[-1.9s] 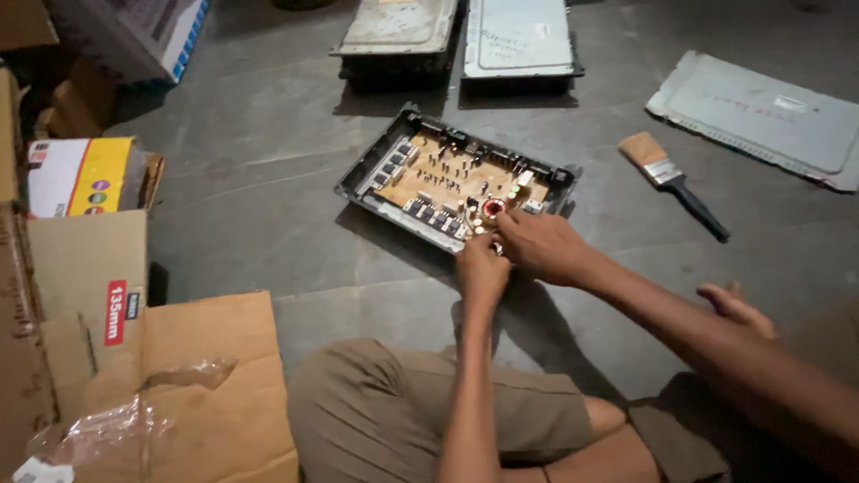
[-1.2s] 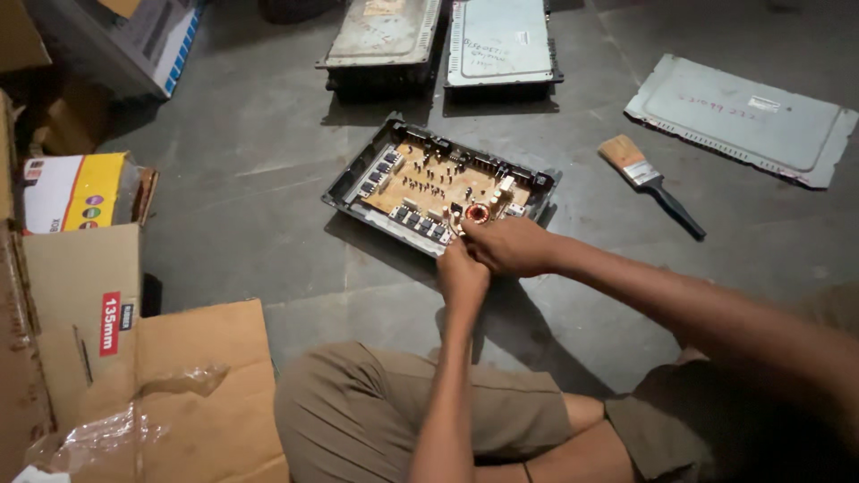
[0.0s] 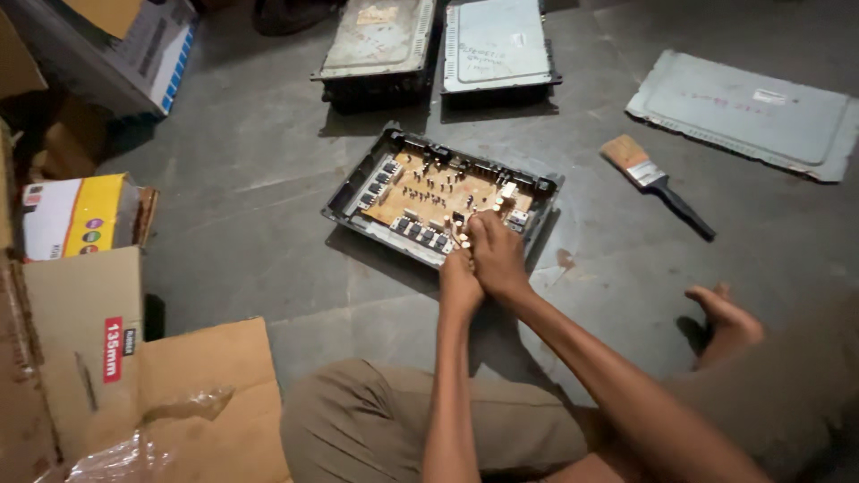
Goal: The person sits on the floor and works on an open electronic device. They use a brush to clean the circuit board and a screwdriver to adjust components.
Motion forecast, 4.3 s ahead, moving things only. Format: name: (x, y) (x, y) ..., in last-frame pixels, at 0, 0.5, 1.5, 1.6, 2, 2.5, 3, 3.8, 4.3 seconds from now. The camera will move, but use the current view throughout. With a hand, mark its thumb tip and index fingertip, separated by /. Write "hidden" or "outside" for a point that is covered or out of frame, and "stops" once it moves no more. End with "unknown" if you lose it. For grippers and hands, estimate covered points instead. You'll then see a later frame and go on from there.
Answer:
stubby red screwdriver: hidden hidden hidden hidden hidden hidden (483, 270) (540, 198) (539, 198)
left hand: (484, 259)/(485, 260) (484, 270)/(479, 269) (481, 272)/(479, 271) (484, 267)/(479, 267) (480, 262)/(480, 256) (483, 259)/(484, 242) (490, 262)/(483, 253) (453, 250)/(451, 246) (425, 243)/(437, 234)
right hand: (478, 218)/(474, 224) (466, 216)/(471, 232) (470, 221)/(469, 228) (471, 230)/(466, 224) (467, 225)/(481, 211) (484, 259)/(489, 242) (491, 276)/(476, 255) (549, 182)/(551, 172) (553, 177)/(550, 172)

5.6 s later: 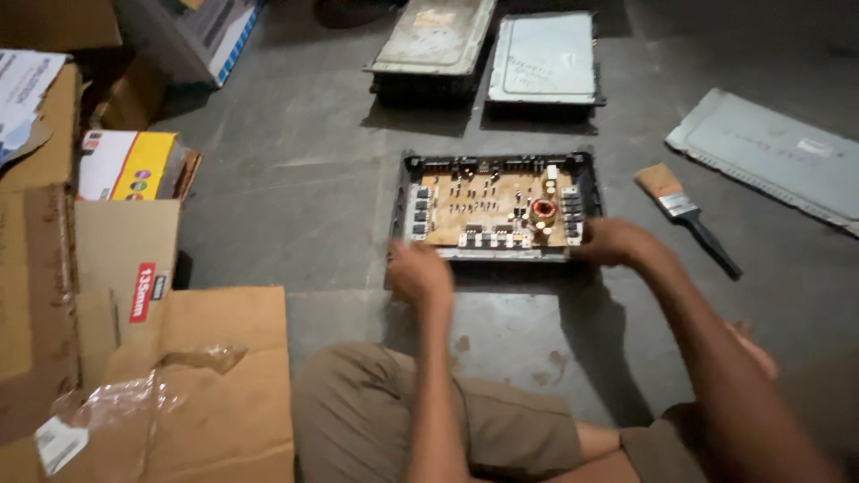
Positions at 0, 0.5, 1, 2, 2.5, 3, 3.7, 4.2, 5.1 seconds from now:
paintbrush with black handle: (683, 215) (683, 215) (683, 215) (683, 215) (677, 210) (656, 187) (577, 158) (596, 193) (553, 178)
stubby red screwdriver: hidden hidden hidden (588, 277) (546, 317) stops
left hand: (417, 244)/(409, 249) (402, 259)/(377, 263) (423, 243)/(421, 249) (478, 226)/(495, 221) (440, 216)/(450, 216) (453, 218)/(455, 238) (383, 238)/(390, 256) (387, 244)/(394, 262) (392, 244)/(398, 259)
right hand: (569, 252)/(589, 242) (581, 270)/(584, 252) (587, 260)/(583, 237) (554, 264)/(554, 263) (673, 231)/(684, 232) (664, 201)/(670, 196) (581, 139)/(600, 123) (597, 182)/(598, 179) (540, 199)/(556, 189)

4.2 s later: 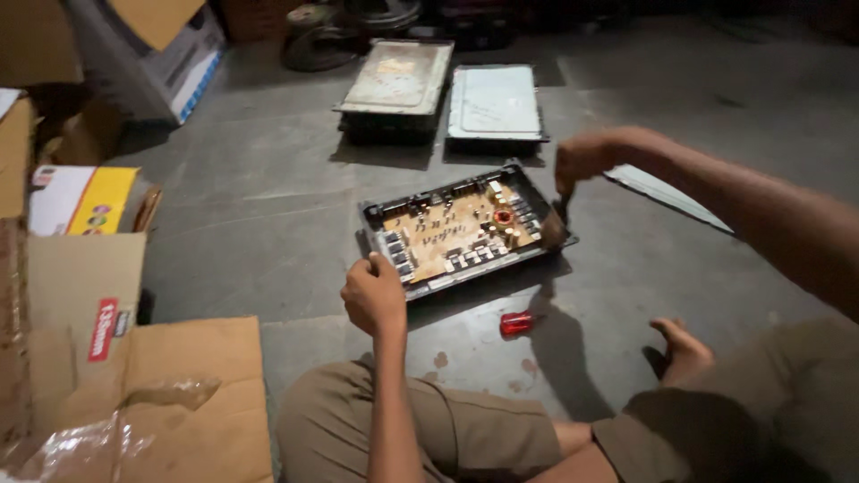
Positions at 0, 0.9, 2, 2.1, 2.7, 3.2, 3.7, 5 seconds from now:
paintbrush with black handle: (561, 205) (524, 193) (436, 230) (426, 231) (387, 214) (414, 193) (414, 186) (522, 158)
left hand: (374, 255)/(379, 273) (377, 256)/(383, 271) (362, 276)/(358, 262) (361, 274)/(356, 261) (358, 266)/(375, 258) (364, 270)/(377, 261) (369, 266)/(380, 259) (380, 262)/(389, 263)
right hand: (559, 199)/(559, 196) (510, 215)/(522, 207) (426, 216)/(438, 216) (421, 225)/(432, 225) (384, 234)/(393, 241) (412, 186)/(415, 193) (419, 182)/(428, 177) (521, 155)/(523, 162)

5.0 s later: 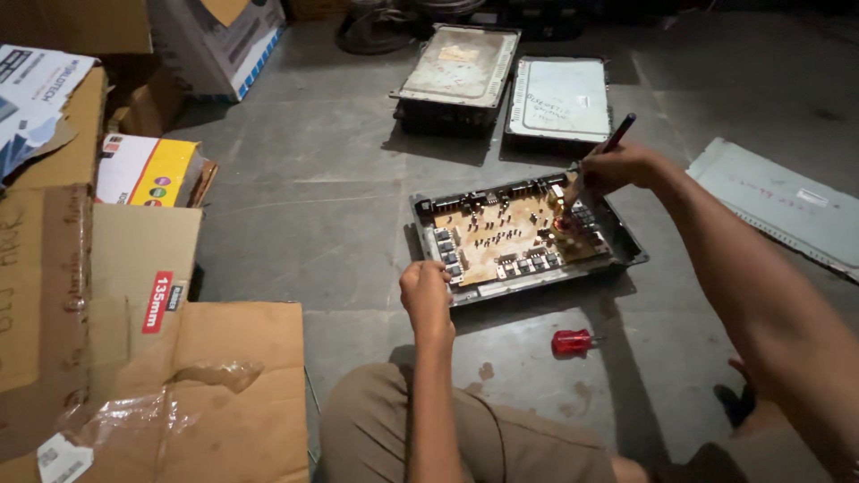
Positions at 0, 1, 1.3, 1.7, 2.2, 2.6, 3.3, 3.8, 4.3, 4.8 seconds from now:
paintbrush with black handle: (593, 164) (555, 175) (511, 190) (490, 209) (467, 197) (465, 187) (426, 202) (459, 195) (513, 208) (503, 214)
left hand: (435, 266)/(445, 268) (433, 265)/(445, 266) (431, 265)/(443, 265) (429, 262)/(442, 262) (428, 261)/(441, 263) (428, 257)/(430, 263) (423, 255)/(428, 263) stops
right hand: (589, 159)/(590, 167) (540, 208)/(553, 191) (504, 207)/(504, 204) (493, 221)/(498, 210) (459, 204)/(462, 202) (449, 201)/(453, 204) (416, 211)/(424, 213) (450, 199)/(453, 193) (502, 213)/(507, 216) (485, 229)/(485, 236)

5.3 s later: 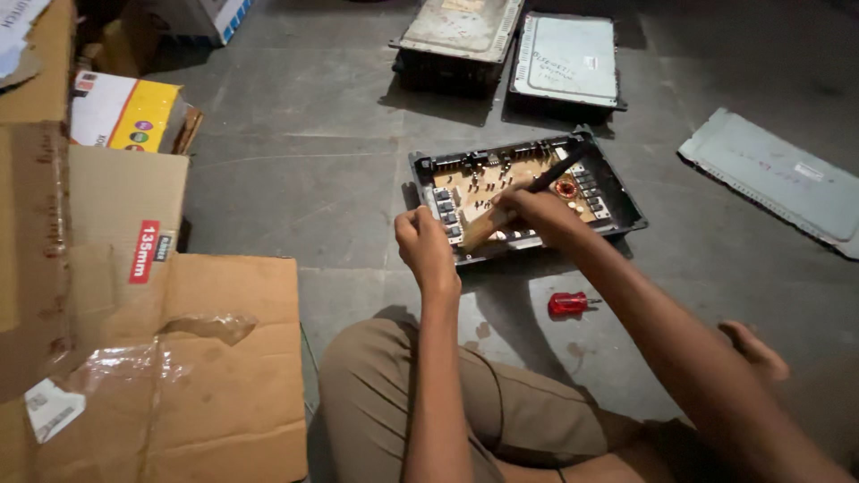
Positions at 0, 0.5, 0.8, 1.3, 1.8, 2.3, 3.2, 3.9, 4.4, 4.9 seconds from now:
paintbrush with black handle: (519, 201) (503, 205) (584, 189) (601, 172) (630, 182) (615, 164) (628, 164) (610, 163) (609, 139) (618, 187)
left hand: (422, 212)/(430, 215) (429, 213)/(436, 217) (426, 215)/(433, 218) (429, 215)/(436, 219) (433, 215)/(440, 220) (436, 213)/(443, 221) (442, 222)/(449, 228) (448, 221)/(452, 225) (446, 214)/(452, 219) (442, 214)/(450, 221)
right hand: (504, 200)/(499, 206) (494, 202)/(500, 201) (579, 181)/(583, 189) (575, 175)/(576, 176) (606, 183)/(602, 186) (598, 163)/(601, 153) (605, 179)/(605, 179) (590, 171)/(589, 169) (591, 148)/(592, 150) (598, 179)/(603, 185)

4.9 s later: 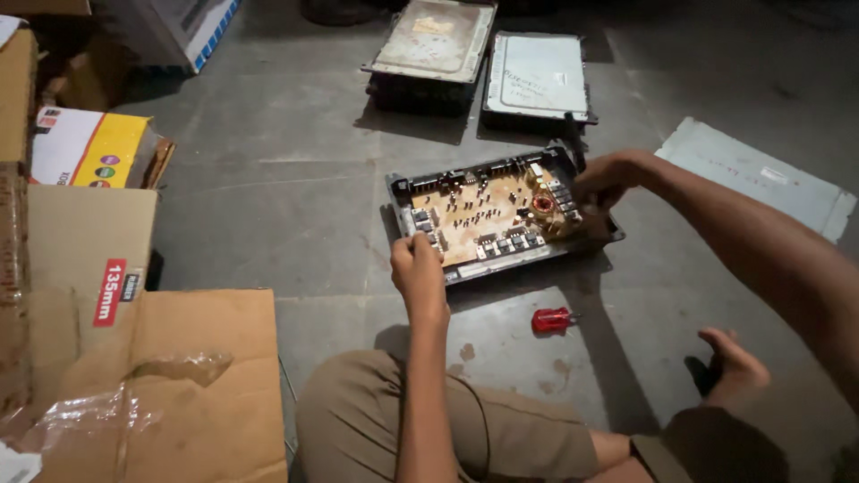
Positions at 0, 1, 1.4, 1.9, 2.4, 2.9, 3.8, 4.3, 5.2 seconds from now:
paintbrush with black handle: (593, 199) (457, 219) (449, 203) (433, 184) (426, 225) (453, 228) (440, 240) (438, 241) (662, 280)
left hand: (420, 236)/(429, 242) (397, 234)/(408, 240) (370, 242)/(380, 240) (379, 240)/(388, 237) (391, 236)/(395, 239) (398, 243)/(399, 252) (401, 241)/(406, 243) (401, 241)/(404, 244) (457, 269)/(449, 274)
right hand: (574, 192)/(579, 197) (444, 221)/(450, 224) (431, 219)/(429, 219) (413, 185)/(420, 188) (419, 245)/(427, 248) (442, 249)/(451, 245) (445, 266)/(447, 254) (438, 269)/(440, 259) (652, 285)/(651, 265)

